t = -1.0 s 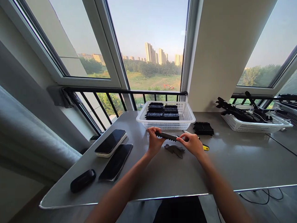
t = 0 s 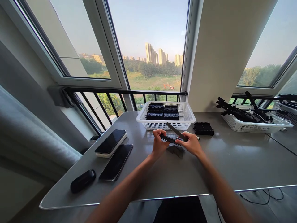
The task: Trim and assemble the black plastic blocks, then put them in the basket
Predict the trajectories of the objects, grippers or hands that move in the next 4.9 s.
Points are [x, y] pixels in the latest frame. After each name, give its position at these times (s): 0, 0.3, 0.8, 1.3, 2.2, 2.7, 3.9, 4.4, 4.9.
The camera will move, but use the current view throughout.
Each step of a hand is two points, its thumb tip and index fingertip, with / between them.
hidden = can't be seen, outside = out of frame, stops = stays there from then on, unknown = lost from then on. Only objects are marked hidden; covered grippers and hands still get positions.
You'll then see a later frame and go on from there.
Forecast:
black plastic block: [169, 139] [171, 141] [169, 138] [174, 131] [169, 134] [170, 136] [171, 136] [172, 138] [172, 133]
metal file with yellow and black handle: [183, 138] [181, 138] [186, 141] [191, 138] [188, 140] [190, 140] [190, 137] [185, 138] [183, 139]
left hand: [170, 139]/[161, 135] [172, 141]/[164, 137] [167, 139]/[160, 136] [173, 140]/[164, 125] [167, 135]/[165, 131] [167, 137]/[165, 133] [168, 137]/[166, 134] [171, 136]/[168, 134] [167, 130]/[165, 128]
right hand: [176, 141]/[179, 139] [173, 141]/[178, 141] [178, 136]/[178, 138] [182, 134]/[185, 130] [181, 135]/[189, 144] [181, 136]/[188, 144] [180, 136]/[183, 138] [177, 139]/[180, 140] [175, 140]/[180, 139]

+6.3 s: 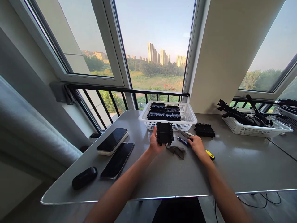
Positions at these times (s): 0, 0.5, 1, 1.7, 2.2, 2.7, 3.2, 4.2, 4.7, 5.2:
black plastic block: [165, 134] [164, 133] [165, 135] [167, 137] [167, 137] [165, 136] [163, 134] [169, 138] [169, 138] [172, 141]
grey sandpaper piece: [176, 151] [176, 151] [175, 150] [181, 148] [181, 145] [179, 148] [183, 141] [182, 143] [182, 137] [184, 137]
left hand: [156, 127]/[166, 128] [157, 127]/[166, 127] [157, 128]/[166, 128] [163, 129]/[172, 130] [162, 129]/[172, 129] [161, 129]/[170, 128] [158, 127]/[167, 126] [165, 130]/[175, 132] [165, 130]/[172, 132] [170, 132]/[177, 135]
right hand: [188, 140]/[188, 139] [186, 139]/[184, 137] [175, 154]/[167, 150] [177, 137]/[177, 142] [177, 139]/[177, 139] [172, 145]/[171, 142] [181, 135]/[183, 139] [181, 135]/[181, 139] [181, 136]/[181, 135] [183, 136]/[179, 129]

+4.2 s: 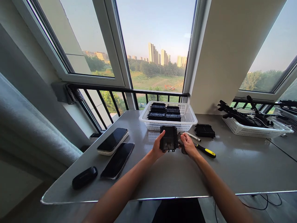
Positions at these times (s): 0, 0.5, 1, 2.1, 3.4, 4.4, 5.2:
grey sandpaper piece: [182, 143] [183, 138] [184, 138] [181, 146] [181, 147] [186, 138] [185, 139]
left hand: [166, 130]/[175, 132] [166, 130]/[172, 133] [170, 133]/[177, 135] [158, 127]/[168, 128] [160, 127]/[171, 129] [166, 130]/[176, 133] [167, 130]/[176, 133]
right hand: [181, 135]/[182, 139] [181, 136]/[181, 135] [183, 136]/[179, 130] [179, 145]/[174, 144] [180, 146]/[173, 146] [185, 138]/[180, 130] [184, 138]/[179, 130]

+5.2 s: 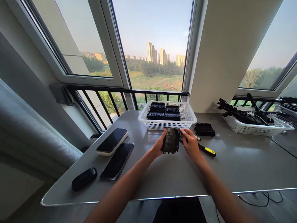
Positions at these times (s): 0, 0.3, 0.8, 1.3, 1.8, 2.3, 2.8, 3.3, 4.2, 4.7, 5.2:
black plastic block: [171, 141] [166, 136] [170, 139] [167, 137] [169, 139] [171, 140] [169, 138] [174, 143] [171, 139] [174, 143] [168, 137]
grey sandpaper piece: [185, 138] [179, 145] [185, 139] [179, 147] [181, 141] [184, 139] [185, 138] [181, 139] [182, 139] [179, 140] [174, 146]
left hand: [166, 130]/[176, 133] [161, 127]/[172, 130] [165, 129]/[174, 132] [160, 126]/[171, 128] [163, 128]/[174, 131] [165, 129]/[175, 132] [164, 128]/[174, 130] [174, 136]/[179, 132] [166, 130]/[174, 129] [173, 136]/[177, 133] [162, 128]/[170, 128]
right hand: [184, 137]/[179, 129] [179, 145]/[172, 143] [184, 137]/[179, 129] [181, 145]/[176, 148] [181, 141]/[174, 135] [184, 138]/[178, 130] [184, 137]/[179, 131] [179, 138]/[177, 133] [181, 137]/[177, 133] [178, 141]/[176, 135] [174, 147]/[172, 150]

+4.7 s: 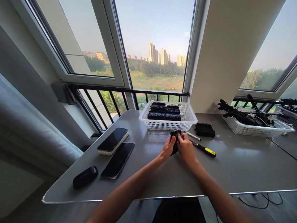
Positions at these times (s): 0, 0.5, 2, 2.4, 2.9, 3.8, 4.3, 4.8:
black plastic block: [174, 142] [169, 137] [172, 139] [174, 142] [167, 135] [173, 142] [171, 137] [169, 136]
grey sandpaper piece: [179, 140] [174, 146] [181, 141] [181, 139] [174, 150] [177, 144] [176, 152] [171, 147]
left hand: [174, 136]/[177, 133] [163, 128]/[170, 128] [166, 130]/[174, 129] [173, 134]/[178, 132] [161, 127]/[170, 129] [170, 132]/[176, 132] [163, 128]/[175, 131] [161, 127]/[172, 129]
right hand: [179, 141]/[177, 135] [174, 147]/[172, 150] [182, 138]/[178, 133] [181, 141]/[178, 133] [173, 148]/[170, 147] [177, 142]/[173, 134] [176, 144]/[171, 145] [173, 146]/[169, 140]

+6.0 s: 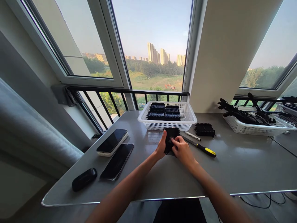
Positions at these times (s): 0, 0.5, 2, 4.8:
black plastic block: [171, 140] [172, 141] [172, 138] [172, 109]
grey sandpaper piece: [174, 146] [177, 149] [170, 146] [173, 125]
left hand: [165, 130]/[175, 133] [167, 132]/[175, 132] [165, 130]/[176, 131] [162, 99]/[173, 101]
right hand: [175, 146]/[169, 140] [176, 145]/[171, 142] [171, 138]/[167, 133] [171, 119]/[165, 122]

